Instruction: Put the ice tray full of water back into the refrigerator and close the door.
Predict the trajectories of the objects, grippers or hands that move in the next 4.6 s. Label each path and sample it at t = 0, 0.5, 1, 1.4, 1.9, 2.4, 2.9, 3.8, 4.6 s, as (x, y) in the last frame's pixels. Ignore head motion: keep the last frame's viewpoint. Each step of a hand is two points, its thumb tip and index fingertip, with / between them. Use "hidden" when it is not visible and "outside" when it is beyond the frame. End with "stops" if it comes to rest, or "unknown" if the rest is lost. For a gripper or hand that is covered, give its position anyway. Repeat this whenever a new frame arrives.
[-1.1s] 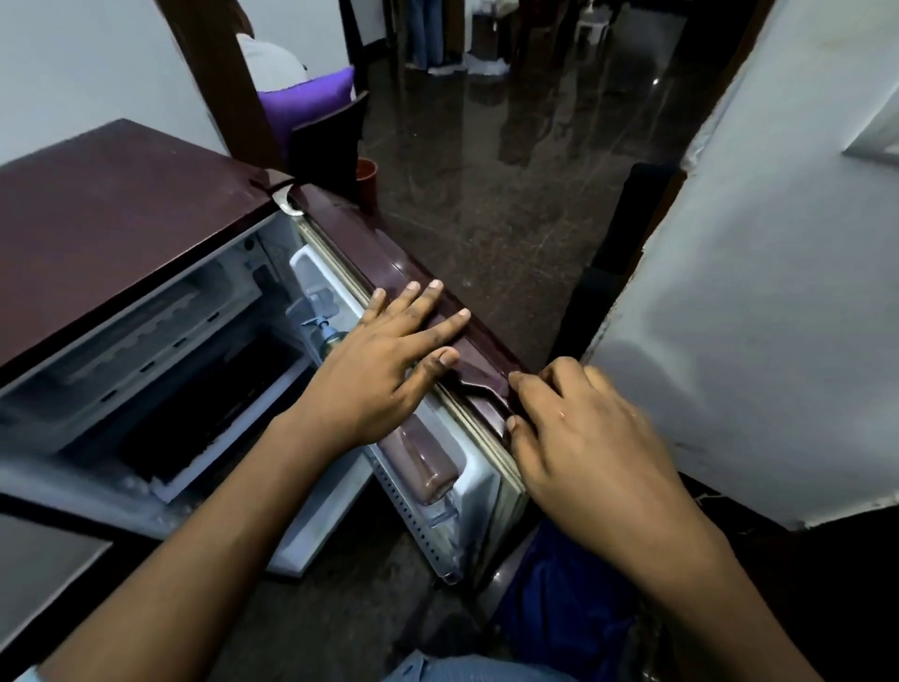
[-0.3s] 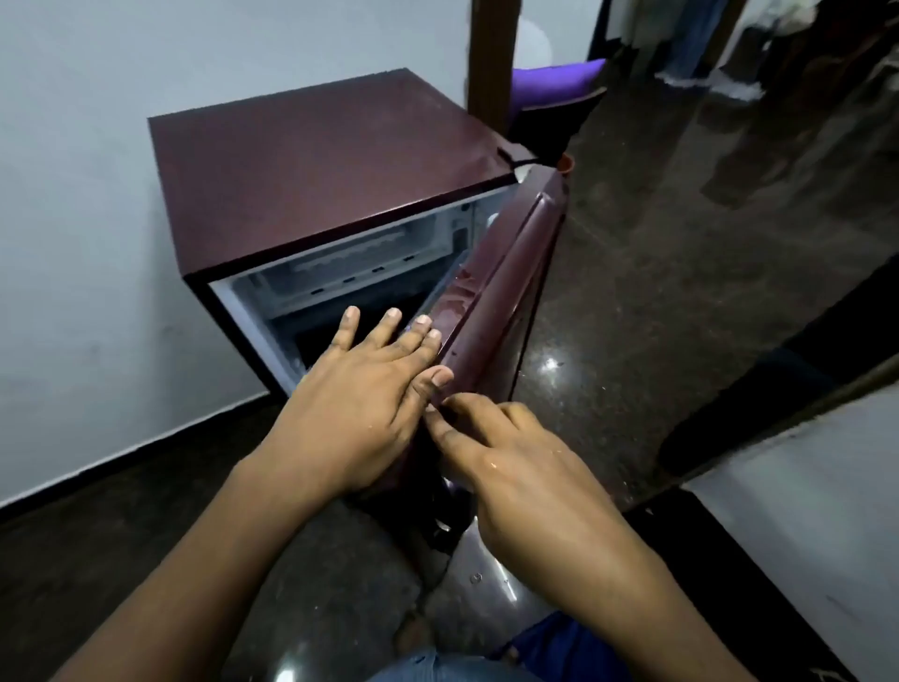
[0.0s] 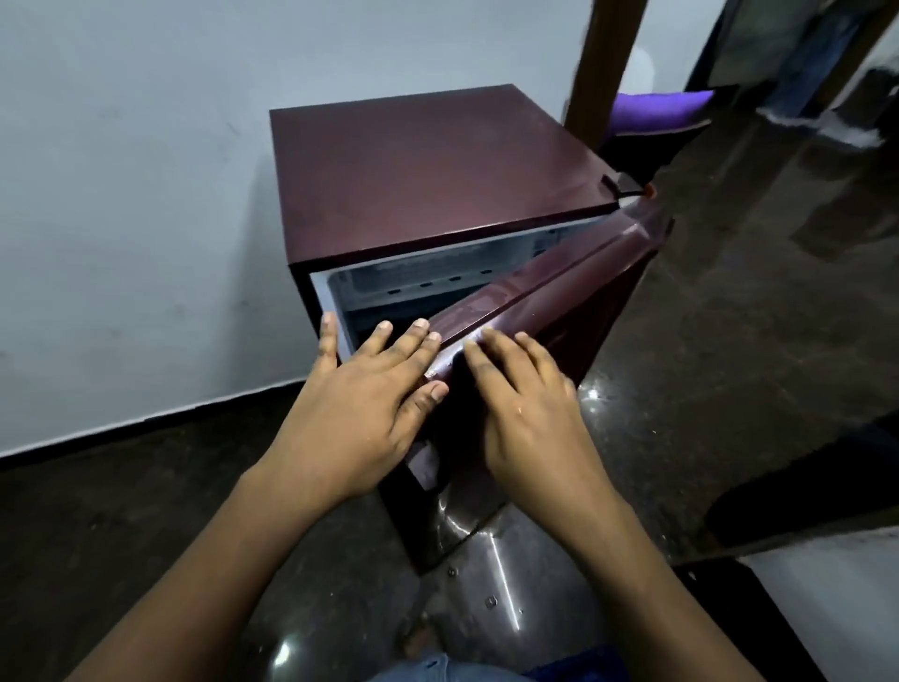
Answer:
maroon refrigerator door: (534, 345) (488, 312) (470, 295) (465, 301) (471, 310) (473, 303) (473, 303) (475, 307) (464, 301)
left hand: (437, 386)/(438, 330) (358, 305)/(360, 268) (338, 218)/(351, 195) (353, 232)/(372, 204) (350, 222)/(370, 203) stops
right hand: (501, 409)/(475, 349) (427, 365)/(406, 288) (420, 365)/(399, 276) (392, 390)/(403, 359) (344, 427)/(350, 404) (343, 403)/(354, 393) (340, 406)/(349, 400) (327, 405)/(365, 422) (366, 276)/(385, 234)

